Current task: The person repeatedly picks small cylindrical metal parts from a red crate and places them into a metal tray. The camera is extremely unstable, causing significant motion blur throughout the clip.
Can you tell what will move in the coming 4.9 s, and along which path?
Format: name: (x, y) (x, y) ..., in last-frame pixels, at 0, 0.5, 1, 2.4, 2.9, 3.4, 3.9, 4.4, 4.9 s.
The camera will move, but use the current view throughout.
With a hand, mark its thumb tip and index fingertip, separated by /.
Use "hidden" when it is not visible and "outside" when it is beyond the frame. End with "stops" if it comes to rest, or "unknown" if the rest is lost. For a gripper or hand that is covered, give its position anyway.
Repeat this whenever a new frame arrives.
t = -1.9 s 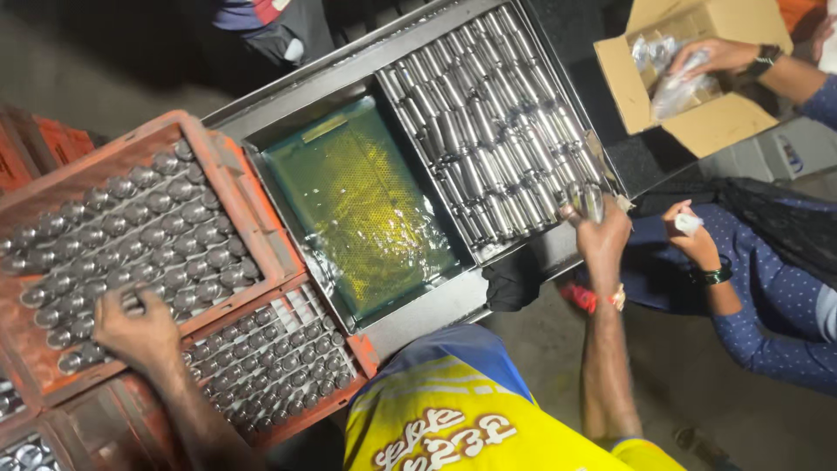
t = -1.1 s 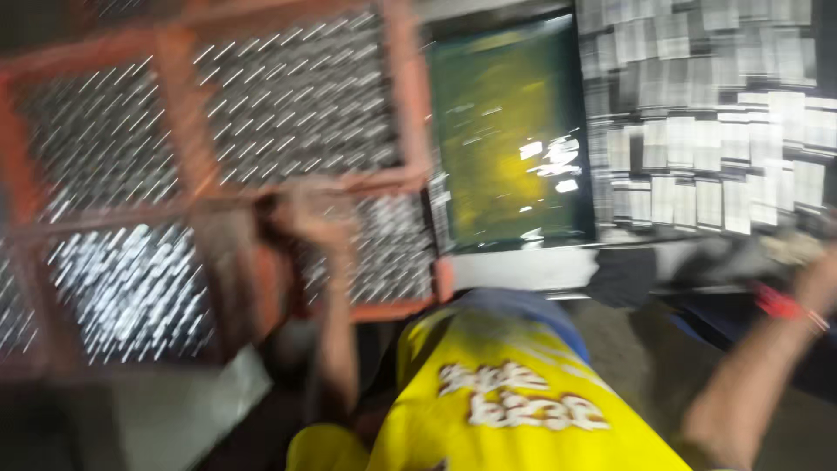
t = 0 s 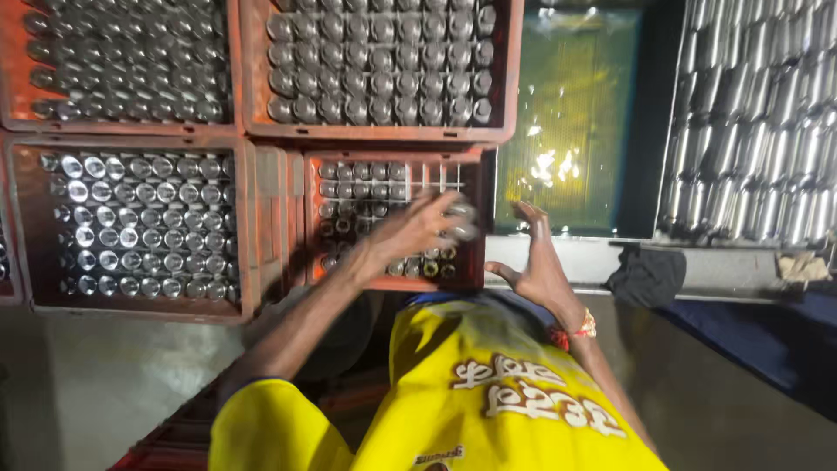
bunch of steel cylinders: (459, 220) (580, 181) (597, 188) (742, 21) hidden hidden hidden hidden hidden
left hand: (430, 228)/(458, 233) (392, 63)/(378, 30) (378, 73)/(374, 72) (357, 84)/(352, 83) (441, 192)/(438, 170) (398, 189)/(401, 185) (398, 220)/(405, 195) (417, 235)/(430, 219) (466, 256)/(485, 240)
right hand: (492, 266)/(520, 214) (578, 190)/(596, 162) (583, 209)/(598, 186) (737, 27)/(765, 23) (708, 102)/(706, 105) (551, 249)/(549, 250) (595, 234)/(592, 237) (737, 262)/(749, 269) (544, 296)/(570, 233)

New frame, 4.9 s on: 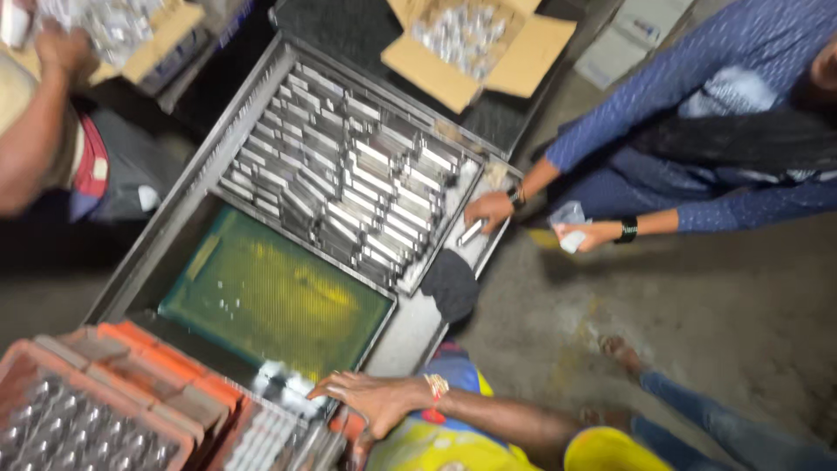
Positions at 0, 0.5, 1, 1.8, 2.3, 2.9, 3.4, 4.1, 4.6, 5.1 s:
bunch of steel cylinders: hidden (325, 436) (328, 303) (335, 218) (294, 135) (281, 100) (268, 115) hidden hidden hidden
bunch of steel cylinders: hidden hidden hidden hidden hidden hidden hidden hidden outside (286, 412)
left hand: (322, 459)/(313, 438) (339, 462)/(321, 434) outside outside outside outside outside outside outside (214, 446)/(207, 416)
right hand: (360, 448)/(316, 395) (348, 435)/(318, 410) (339, 306)/(312, 284) (338, 244)/(353, 222) (291, 151)/(293, 135) (284, 116)/(303, 100) (278, 133)/(266, 114) (345, 353)/(344, 349) (363, 387)/(358, 376) (319, 379)/(311, 362)

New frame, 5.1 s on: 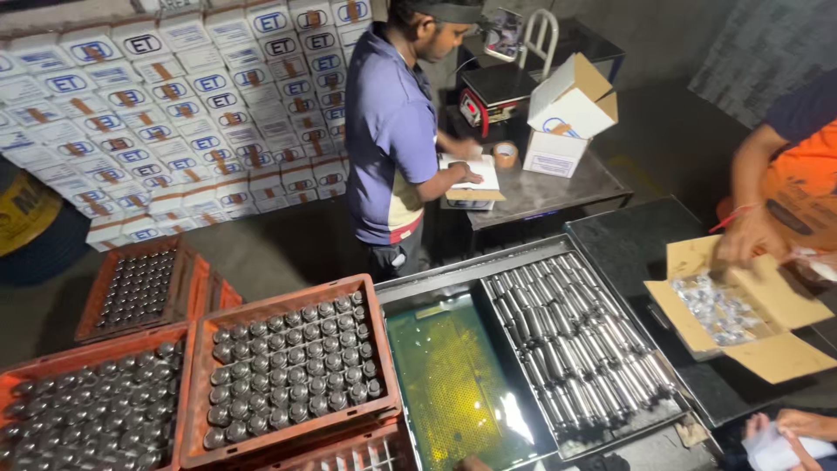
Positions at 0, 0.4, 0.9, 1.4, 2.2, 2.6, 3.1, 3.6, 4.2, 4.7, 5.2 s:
bunch of steel cylinders: (403, 470) (479, 461) (495, 415) (520, 391) (543, 267) (499, 286) hidden hidden hidden hidden hidden
bunch of steel cylinders: hidden hidden hidden hidden hidden hidden hidden hidden outside outside (495, 426)
left hand: (356, 440)/(367, 415) outside/(408, 441) (294, 387)/(285, 381) (281, 389)/(278, 387) (262, 416)/(264, 414) (265, 402)/(265, 407) outside/(353, 465) outside outside outside (283, 384)/(272, 367)
right hand: (442, 470)/(444, 451) outside/(486, 451) (495, 433)/(498, 396) (525, 396)/(524, 386) (538, 268)/(543, 273) (492, 286)/(505, 281) (511, 375)/(506, 375) (487, 460)/(488, 463) outside outside (508, 447)/(503, 405)

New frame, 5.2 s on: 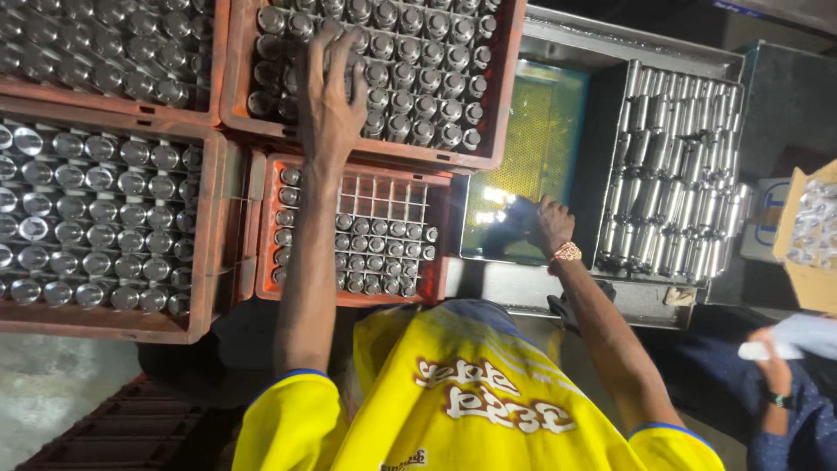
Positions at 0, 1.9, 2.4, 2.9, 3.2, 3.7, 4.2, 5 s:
bunch of steel cylinders: (528, 213) (728, 120) hidden hidden hidden hidden hidden hidden
bunch of steel cylinders: hidden hidden hidden (298, 183) (296, 183) (490, 251) (523, 211) (769, 182)
left hand: (356, 66)/(349, 32) (294, 98)/(294, 84) (401, 235)/(403, 221) (298, 197)/(308, 192) (293, 193)/(297, 190) (471, 267)/(481, 209) (398, 98)/(379, 83) (362, 109)/(360, 101)
right hand: (530, 235)/(548, 200) (728, 109)/(740, 111) (635, 231)/(635, 233) (521, 277)/(519, 278) (496, 275)/(497, 272) (484, 259)/(491, 239) (521, 231)/(542, 199) (747, 184)/(753, 186)

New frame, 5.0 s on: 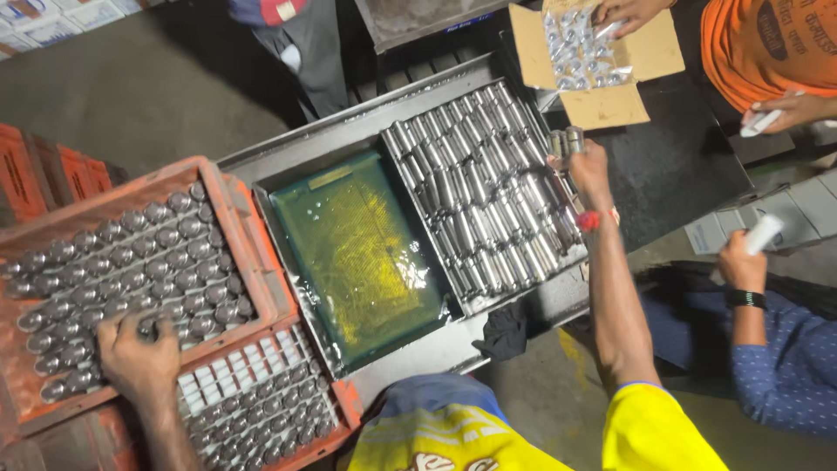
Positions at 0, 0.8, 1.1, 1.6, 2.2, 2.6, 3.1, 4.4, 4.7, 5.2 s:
bunch of steel cylinders: (566, 144) (520, 123) hidden hidden hidden hidden hidden hidden hidden hidden
bunch of steel cylinders: hidden hidden hidden hidden (164, 396) (276, 412) (409, 284) (583, 229) stops
left hand: (161, 324)/(153, 320) (148, 335)/(144, 329) (193, 328)/(182, 319) (192, 412)/(186, 389) (166, 403)/(163, 395) (281, 447)/(283, 412) (167, 318)/(132, 300) (128, 351)/(128, 335) (120, 359)/(120, 337) (132, 345)/(132, 332)
right hand: (551, 157)/(559, 153) (508, 121)/(531, 101) (551, 156)/(547, 135) (423, 340)/(425, 328) (392, 362)/(398, 351) (325, 435)/(312, 375) (414, 273)/(413, 255) (569, 230)/(591, 226) (571, 229)/(581, 224) (578, 225)/(582, 219)

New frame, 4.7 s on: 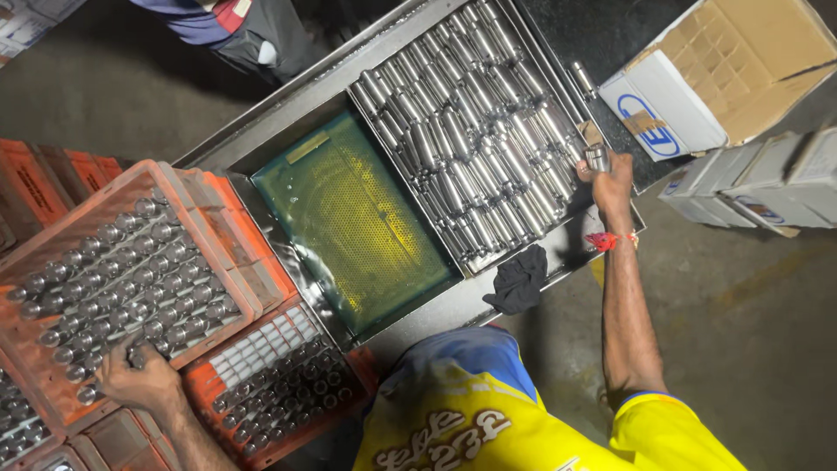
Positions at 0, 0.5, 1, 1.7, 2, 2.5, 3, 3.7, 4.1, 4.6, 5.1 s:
bunch of steel cylinders: hidden hidden hidden (336, 339) (332, 337) (343, 350) (411, 245) (576, 129) (579, 108) (538, 83) hidden
left hand: (145, 356)/(139, 337) (148, 345)/(145, 334) (294, 364)/(288, 351) (348, 360)/(348, 340) (344, 351)/(346, 341) (325, 382)/(305, 356) (162, 290)/(137, 282) (138, 321)/(127, 317) (136, 329)/(126, 324) (137, 325)/(130, 323) (306, 357)/(292, 341)

